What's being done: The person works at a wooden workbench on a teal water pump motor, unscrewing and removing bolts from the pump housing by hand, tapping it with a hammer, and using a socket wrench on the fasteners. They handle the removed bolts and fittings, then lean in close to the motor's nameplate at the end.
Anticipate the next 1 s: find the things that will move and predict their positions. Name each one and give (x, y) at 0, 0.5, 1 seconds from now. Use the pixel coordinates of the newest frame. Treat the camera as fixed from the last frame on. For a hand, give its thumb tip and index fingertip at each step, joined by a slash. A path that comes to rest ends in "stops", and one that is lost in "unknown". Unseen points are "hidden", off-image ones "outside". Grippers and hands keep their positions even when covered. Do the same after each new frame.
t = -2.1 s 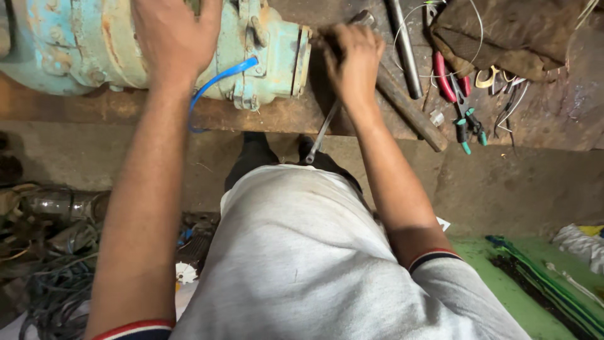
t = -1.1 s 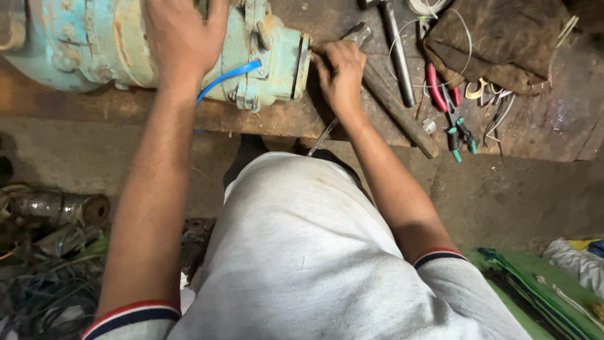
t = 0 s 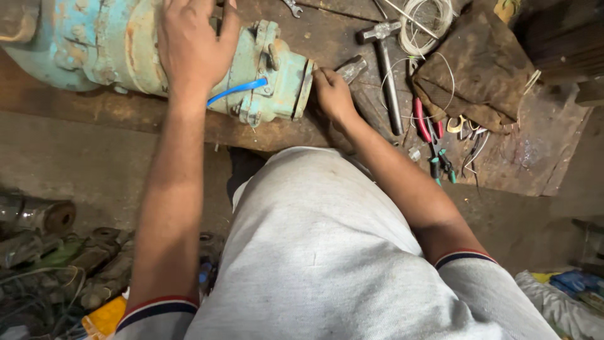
right hand: (315, 66)/(312, 77) (365, 156)/(354, 146) (449, 100)/(457, 94)

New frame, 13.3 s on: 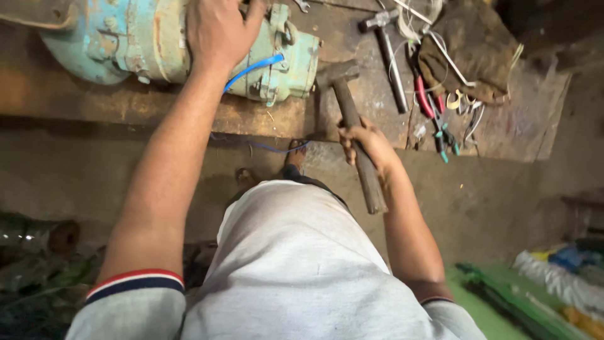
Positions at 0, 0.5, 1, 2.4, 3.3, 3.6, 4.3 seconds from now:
teal water pump motor: (170, 42) (170, 42) (161, 36) (156, 35) (160, 36) (164, 25) (164, 25)
wooden-handled hammer: (354, 130) (368, 92) (353, 81) (345, 79) (351, 76) (362, 71) (399, 39)
left hand: outside (42, 49)/outside outside outside outside outside (322, 80)/(328, 64)
right hand: (342, 135)/(339, 128) (364, 116)/(380, 94) (352, 108)/(377, 93) (346, 104)/(372, 91) (350, 103)/(374, 90) (358, 101)/(378, 87) (332, 33)/(337, 30)

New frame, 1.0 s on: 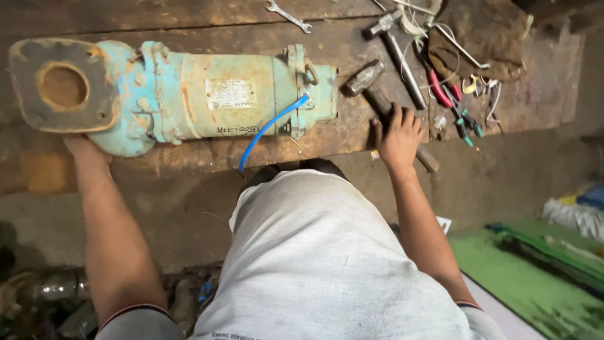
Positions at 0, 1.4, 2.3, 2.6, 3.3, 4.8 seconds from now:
teal water pump motor: (184, 94) (179, 94) (183, 94) (191, 89) (191, 89) (209, 81)
wooden-handled hammer: (385, 109) (376, 109) (383, 104) (393, 100) (448, 89) (448, 89)
left hand: (57, 95)/(74, 77) (64, 91)/(86, 77) (56, 92)/(80, 76) (50, 111)/(51, 86) (356, 115)/(360, 100) (358, 108)/(357, 95)
right hand: (375, 121)/(398, 103) (369, 118)/(393, 102) (373, 117)/(394, 100) (381, 114)/(398, 97) (356, 68)/(358, 62) (356, 36)/(347, 37)

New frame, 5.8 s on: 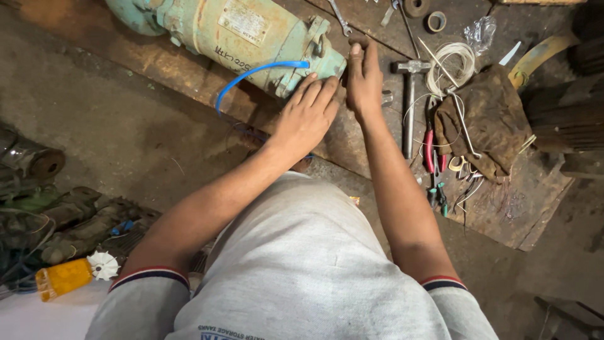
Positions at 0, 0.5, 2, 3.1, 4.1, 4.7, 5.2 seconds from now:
teal water pump motor: (219, 24) (220, 25) (217, 22) (222, 20) (204, 9) (195, 4) (196, 3)
small silver open-end spanner: (339, 15) (339, 15) (339, 15) hidden (331, 53) (343, 75) (340, 75)
left hand: (327, 111)/(331, 93) (325, 117)/(333, 104) (331, 111)/(336, 89) (329, 109)/(335, 88) (291, 52)/(296, 40) (298, 28)/(303, 18) (291, 25)/(298, 14)
right hand: (356, 54)/(351, 51) (372, 58)/(364, 59) (348, 56)/(347, 54) (386, 80)/(389, 66) (336, 68)/(339, 60) (367, 99)/(364, 93) (347, 95)/(354, 93)

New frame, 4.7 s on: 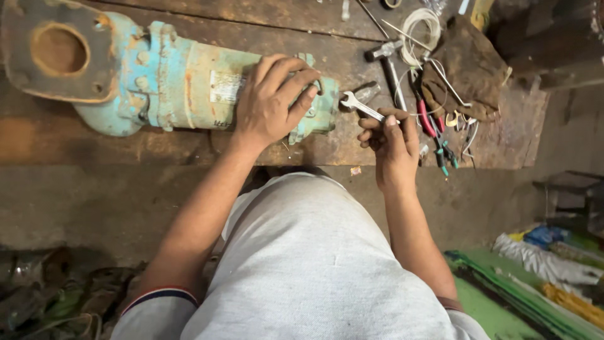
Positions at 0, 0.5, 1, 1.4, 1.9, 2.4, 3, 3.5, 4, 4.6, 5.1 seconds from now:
teal water pump motor: (184, 85) (188, 87) (186, 88) (185, 87) (181, 87) (182, 90) (200, 93) (220, 94) (226, 86) (179, 42) (167, 38)
small silver open-end spanner: (368, 110) (370, 115) (343, 107) (340, 107) (338, 97) (346, 86) (348, 98) (340, 47) (340, 47) (340, 47) hidden
left hand: (316, 88)/(314, 74) (312, 89)/(312, 75) (306, 89)/(308, 76) (305, 88)/(307, 75) (306, 89)/(307, 74) (305, 89)/(305, 76) (315, 88)/(311, 76) (318, 86)/(308, 73) (132, 87)/(56, 93) (59, 36)/(1, 21) (42, 46)/outside
right hand: (392, 120)/(384, 113) (373, 123)/(377, 117) (345, 126)/(351, 111) (338, 131)/(346, 113) (347, 103)/(353, 86) (357, 64)/(352, 63) (354, 105)/(354, 92) (375, 108)/(372, 83) (340, 103)/(333, 63) (287, 80)/(290, 53) outside

